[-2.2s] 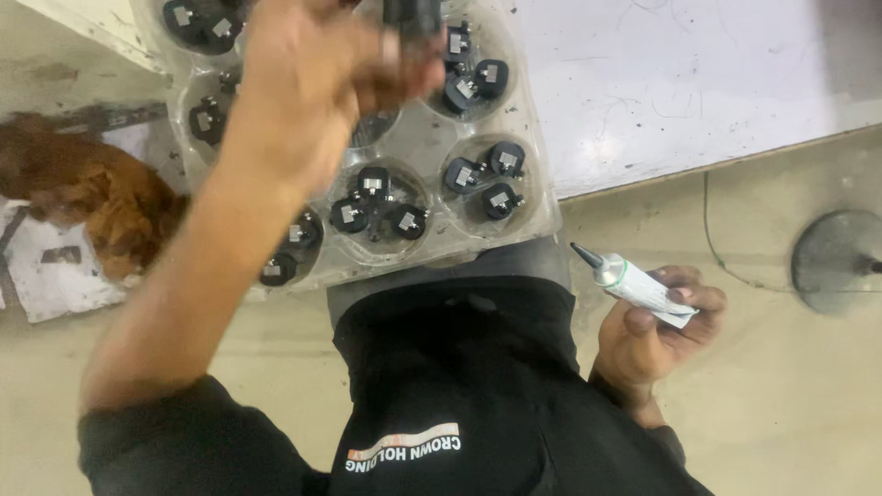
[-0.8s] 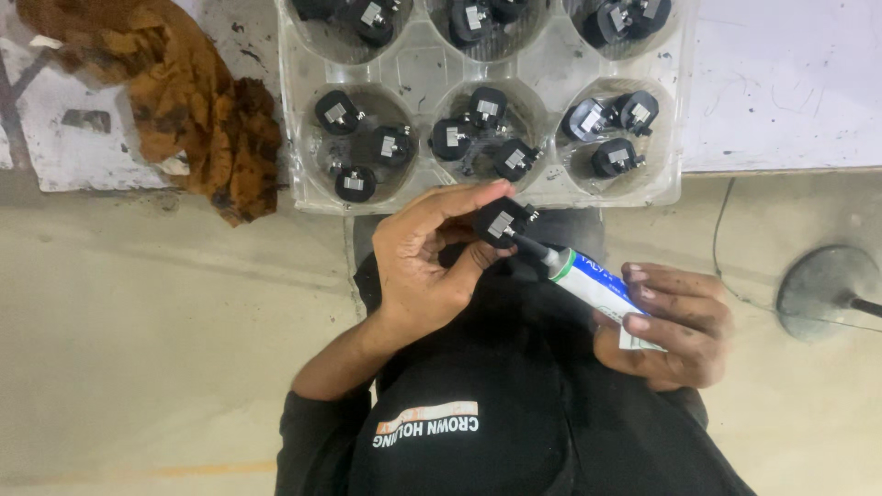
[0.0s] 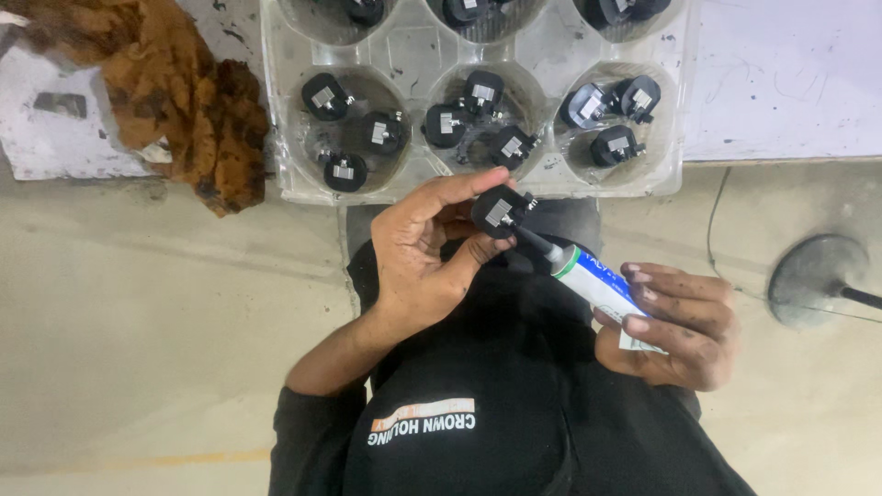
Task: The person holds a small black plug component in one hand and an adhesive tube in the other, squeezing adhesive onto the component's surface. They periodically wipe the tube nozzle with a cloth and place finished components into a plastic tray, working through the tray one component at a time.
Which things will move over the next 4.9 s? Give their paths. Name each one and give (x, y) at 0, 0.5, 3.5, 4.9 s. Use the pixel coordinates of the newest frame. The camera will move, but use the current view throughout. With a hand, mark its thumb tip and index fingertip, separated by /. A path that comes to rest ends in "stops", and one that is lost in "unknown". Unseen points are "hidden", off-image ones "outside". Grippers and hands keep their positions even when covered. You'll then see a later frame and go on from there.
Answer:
white and blue adhesive tube: (594, 281) (625, 284) (688, 256) (623, 280)
small black plug component: (499, 211) (521, 239) hidden hidden
small black plug component: hidden hidden outside (534, 210)
left hand: (505, 235)/(499, 175) (519, 262)/(521, 203) outside (536, 238)/(544, 174)
right hand: (600, 305)/(636, 316) (641, 299)/(688, 315) (674, 276)/(728, 286) (647, 304)/(661, 318)

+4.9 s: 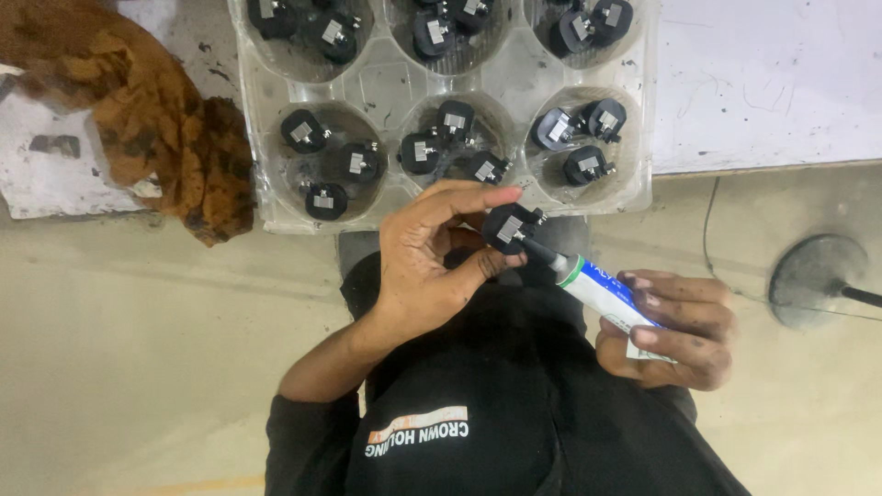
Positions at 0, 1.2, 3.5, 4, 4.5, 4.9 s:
white and blue adhesive tube: (601, 292) (609, 296) (662, 138) (657, 129) (689, 121) (730, 205)
small black plug component: (509, 229) (524, 257) hidden hidden hidden hidden
small black plug component: hidden hidden hidden hidden outside (417, 217)
left hand: (513, 255)/(514, 195) (517, 286)/(528, 230) unknown
right hand: (625, 315)/(638, 328) (626, 313)/(662, 330) (666, 154)/(689, 163) (659, 147)/(686, 152) (693, 135)/(717, 137) (728, 228)/(760, 220)

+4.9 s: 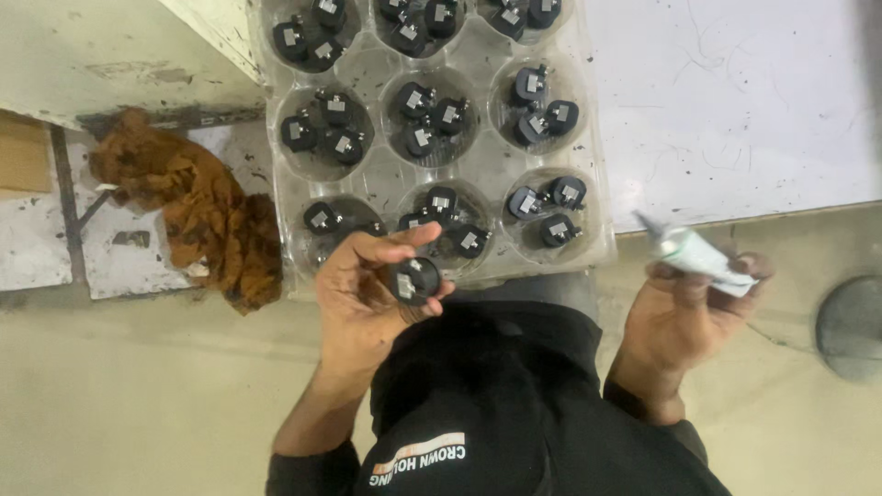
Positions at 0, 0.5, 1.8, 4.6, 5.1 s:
white and blue adhesive tube: (697, 258) (561, 338) (570, 342) (643, 190) (646, 187)
small black plug component: (413, 281) (457, 292) (476, 288) hidden hidden
left hand: (437, 292)/(407, 244) (468, 306)/(449, 262) (489, 314)/(478, 261) unknown
right hand: (697, 278)/(727, 269) (570, 348)/(612, 353) (586, 351)/(615, 367) (642, 202)/(663, 203) (646, 204)/(670, 206)

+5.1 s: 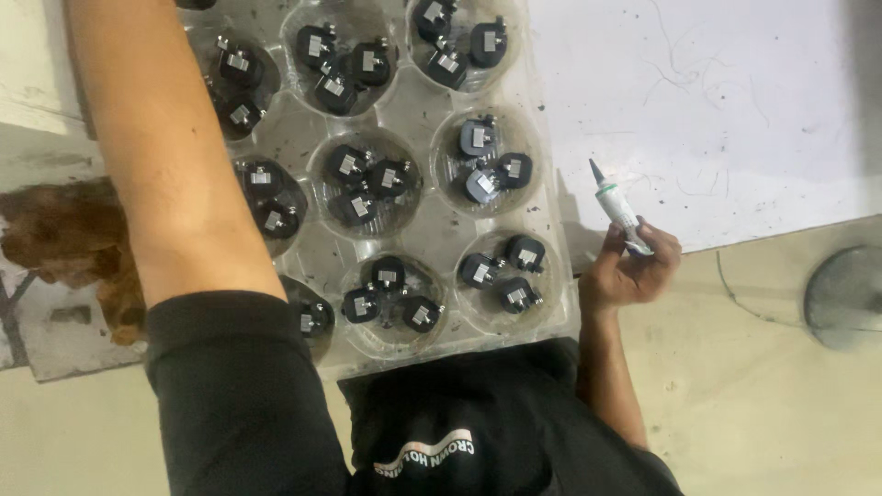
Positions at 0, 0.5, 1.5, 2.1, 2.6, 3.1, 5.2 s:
white and blue adhesive tube: (619, 211) (677, 226) (519, 406) (533, 407) (543, 402) (538, 405) (645, 282)
small black plug component: hidden hidden (407, 372) (412, 368) (435, 367) (444, 373) hidden
right hand: (620, 228)/(645, 233) (669, 246)/(702, 250) (524, 418)/(558, 439) (540, 419)/(563, 444) (548, 417)/(583, 442) (540, 412)/(576, 444) (657, 298)/(692, 307)

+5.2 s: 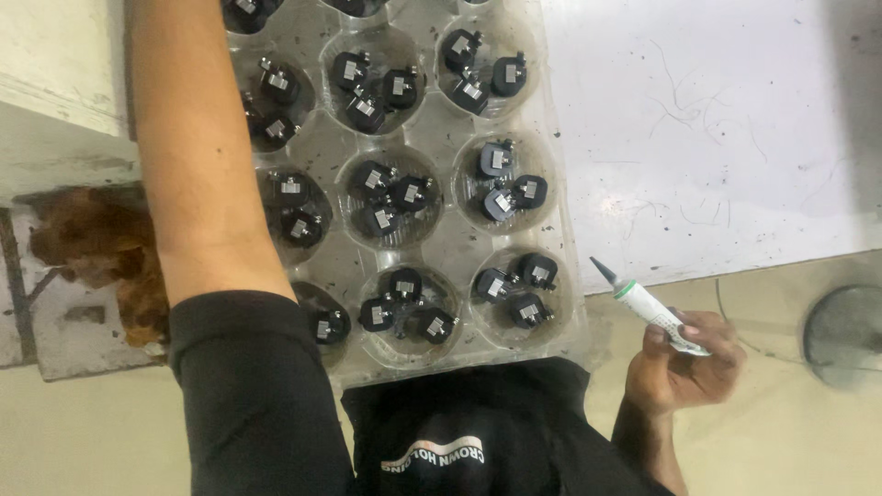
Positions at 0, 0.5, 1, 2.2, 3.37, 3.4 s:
white and blue adhesive tube: (650, 307) (674, 319) (641, 362) (536, 438) (544, 441) (544, 441)
small black plug component: hidden hidden (267, 139) (435, 392) (458, 406) (459, 406)
right hand: (662, 323)/(696, 332) (686, 340)/(721, 347) (643, 388)/(686, 387) (542, 443)/(572, 473) (553, 458)/(587, 479) (551, 456)/(583, 477)

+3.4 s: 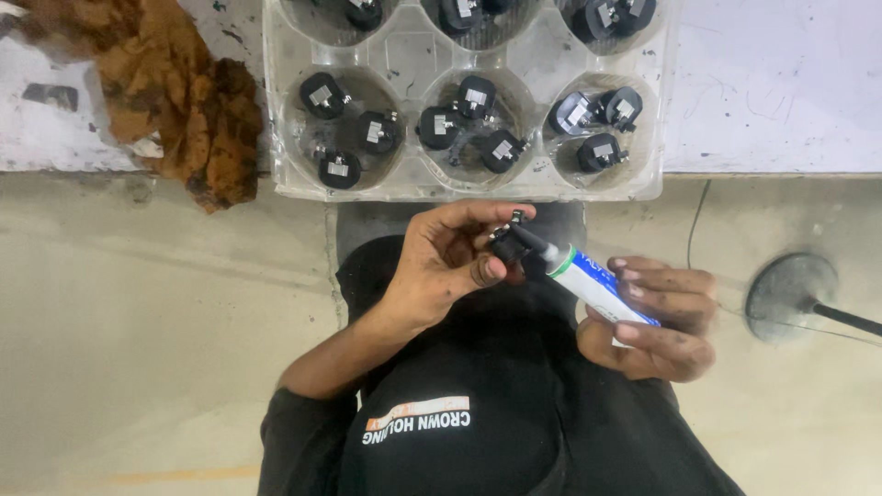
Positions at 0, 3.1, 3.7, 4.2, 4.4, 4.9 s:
white and blue adhesive tube: (593, 284) (679, 225) (591, 251) (582, 284) stops
small black plug component: hidden hidden (457, 190) (486, 223) (491, 225) (493, 221)
right hand: (599, 298)/(630, 317) (689, 239)/(719, 260) (590, 260)/(648, 275) (583, 290)/(625, 314) (578, 300)/(612, 318) (593, 301)/(614, 319)

